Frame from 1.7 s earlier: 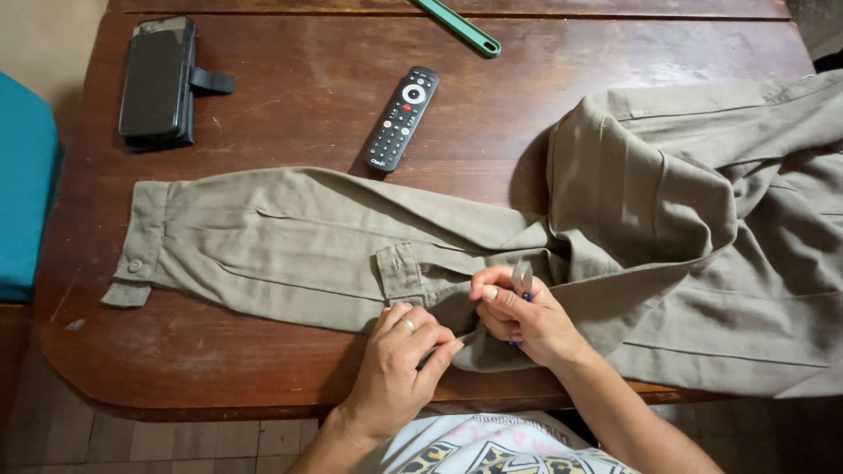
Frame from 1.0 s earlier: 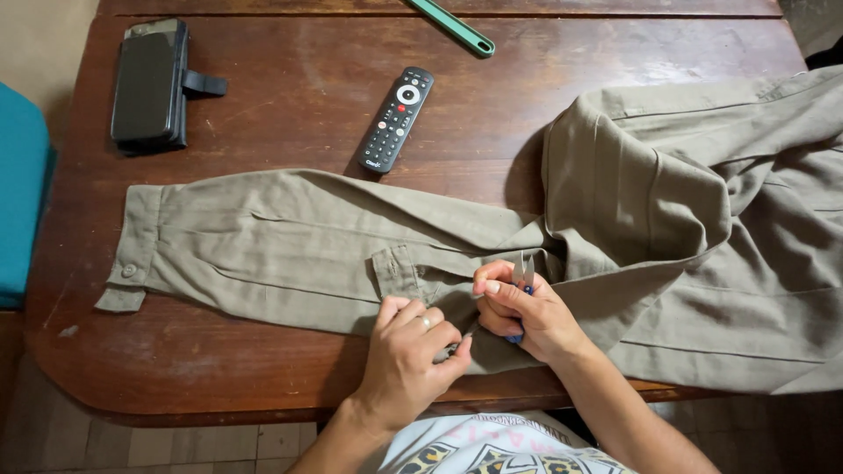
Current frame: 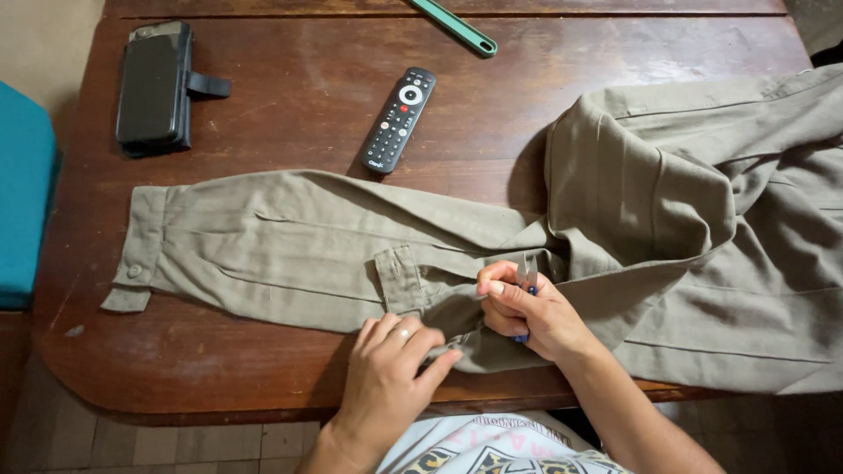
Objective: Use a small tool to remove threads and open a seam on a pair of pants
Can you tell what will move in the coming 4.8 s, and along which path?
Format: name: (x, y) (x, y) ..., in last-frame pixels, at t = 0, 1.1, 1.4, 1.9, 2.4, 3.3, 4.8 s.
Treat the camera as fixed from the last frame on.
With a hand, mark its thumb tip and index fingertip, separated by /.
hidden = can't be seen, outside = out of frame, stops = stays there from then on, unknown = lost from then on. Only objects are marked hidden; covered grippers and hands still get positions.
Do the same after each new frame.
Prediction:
small blue-handled thread snips: (528, 287) (487, 358) (489, 363) (495, 362) (537, 317) (477, 369) (564, 318)
left hand: (463, 352)/(440, 349) (453, 364)/(438, 348) (455, 359)/(421, 354) (446, 355)/(403, 363) (506, 359)/(476, 327) (452, 369)/(434, 357) (495, 363)/(472, 353)
right hand: (492, 286)/(486, 295) (482, 356)/(478, 342) (464, 356)/(485, 348) (470, 350)/(480, 356) (501, 313)/(483, 322) (462, 367)/(476, 353) (530, 314)/(515, 318)

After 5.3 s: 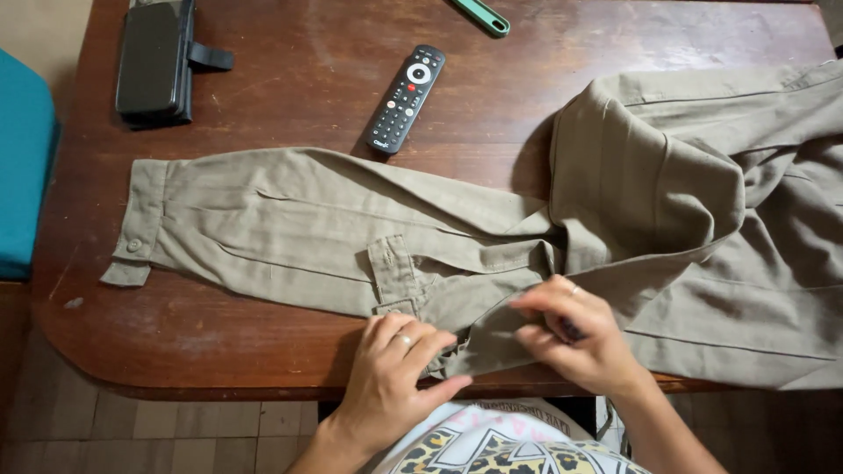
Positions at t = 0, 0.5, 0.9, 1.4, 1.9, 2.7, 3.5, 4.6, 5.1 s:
small blue-handled thread snips: (568, 328) (549, 307) (632, 280) (626, 301) (537, 341) (549, 320) (497, 345) (491, 351) (508, 334)
left hand: (472, 377)/(451, 343) (442, 354)/(435, 353) (442, 302)/(439, 321) (470, 312)/(453, 318) (482, 302)/(470, 308) (475, 305)/(473, 304) (461, 329)/(472, 295) (452, 338)/(460, 300) (464, 336)/(453, 308)
right hand: (527, 325)/(516, 303) (525, 313)/(522, 279) (596, 266)/(595, 260) (571, 301)/(585, 277) (498, 314)/(494, 298) (524, 309)/(518, 302) (500, 321)/(461, 303) (480, 354)/(463, 344) (478, 336)/(465, 346)

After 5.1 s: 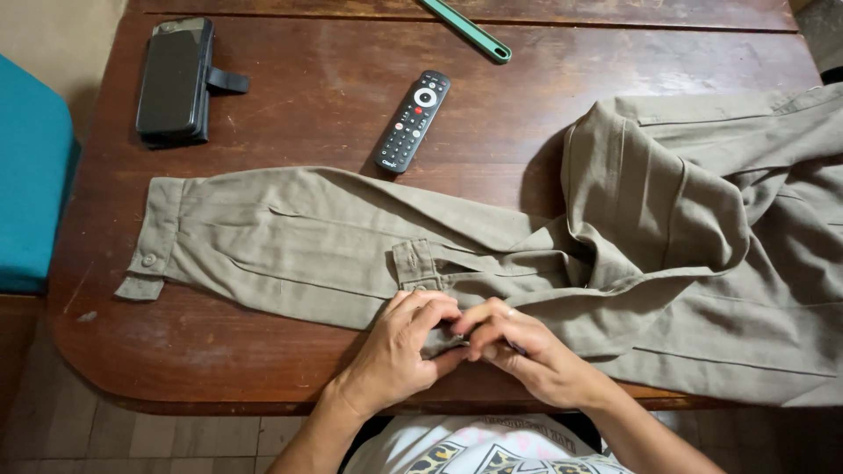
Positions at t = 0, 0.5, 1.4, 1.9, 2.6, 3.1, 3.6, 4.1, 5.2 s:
small blue-handled thread snips: (514, 348) (486, 329) (492, 322) (527, 314) (510, 337) (508, 345) (535, 338) (510, 314) (491, 336)
left hand: (470, 350)/(459, 322) (463, 336)/(436, 335) (449, 338)/(431, 334) (435, 355)/(402, 333) (446, 329)/(411, 365) (453, 330)/(441, 352) (452, 330)/(445, 341) (465, 317)/(461, 323) (456, 319)/(460, 325)
right hand: (485, 350)/(472, 360) (465, 326)/(461, 339) (478, 320)/(466, 330) (504, 308)/(490, 315) (474, 336)/(470, 333) (484, 348)/(475, 356) (490, 343)/(492, 328) (493, 315)/(486, 284) (486, 348)/(489, 371)

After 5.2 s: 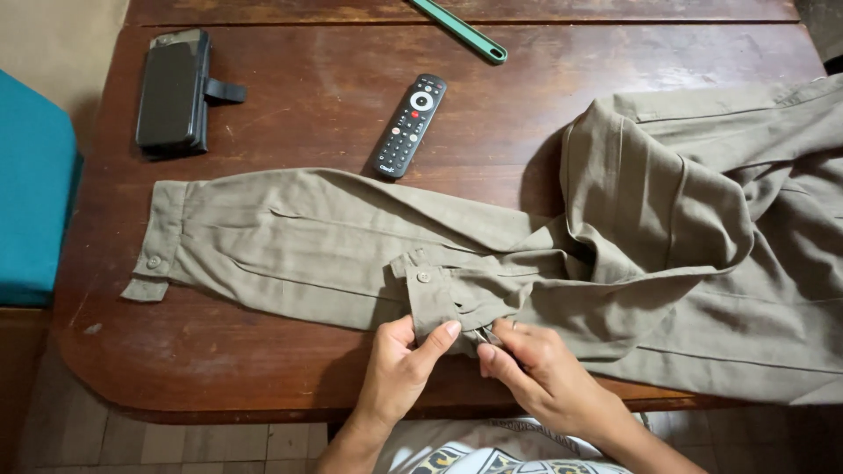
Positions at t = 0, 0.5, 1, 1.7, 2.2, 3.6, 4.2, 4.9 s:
small blue-handled thread snips: (491, 340) (485, 341) (487, 341) (526, 332) (496, 337) (499, 341) (468, 338) (464, 337)
left hand: (456, 323)/(461, 330) (455, 324)/(456, 340) (455, 323)/(456, 341) (454, 321)/(461, 322) (460, 324)/(464, 315) (448, 330)/(451, 335) (443, 328)/(443, 335) (442, 327)/(440, 335)
right hand: (486, 352)/(490, 375) (474, 348)/(496, 372) (475, 348)/(496, 369) (504, 329)/(495, 322) (485, 340)/(480, 332) (495, 356)/(501, 335) (460, 345)/(480, 336) (459, 343)/(480, 338)

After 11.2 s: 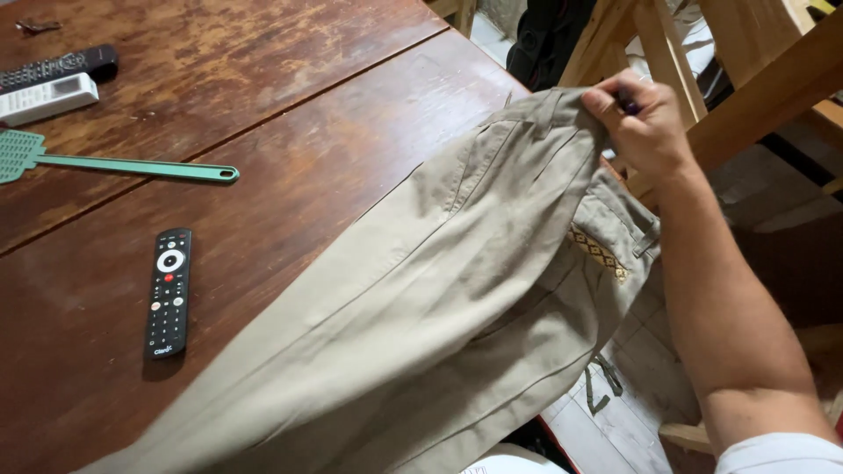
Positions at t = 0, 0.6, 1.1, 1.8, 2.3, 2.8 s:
khaki pants: (428, 316) (369, 405) (351, 423) (334, 427) (331, 422) (330, 421)
small blue-handled thread snips: (624, 101) (537, 298) (533, 282) (509, 323) (507, 328) (493, 357)
right hand: (586, 88)/(589, 93) (508, 287)/(513, 288) (497, 284)/(504, 267) (497, 329)/(491, 312) (494, 336)/(488, 316) (466, 360)/(462, 342)

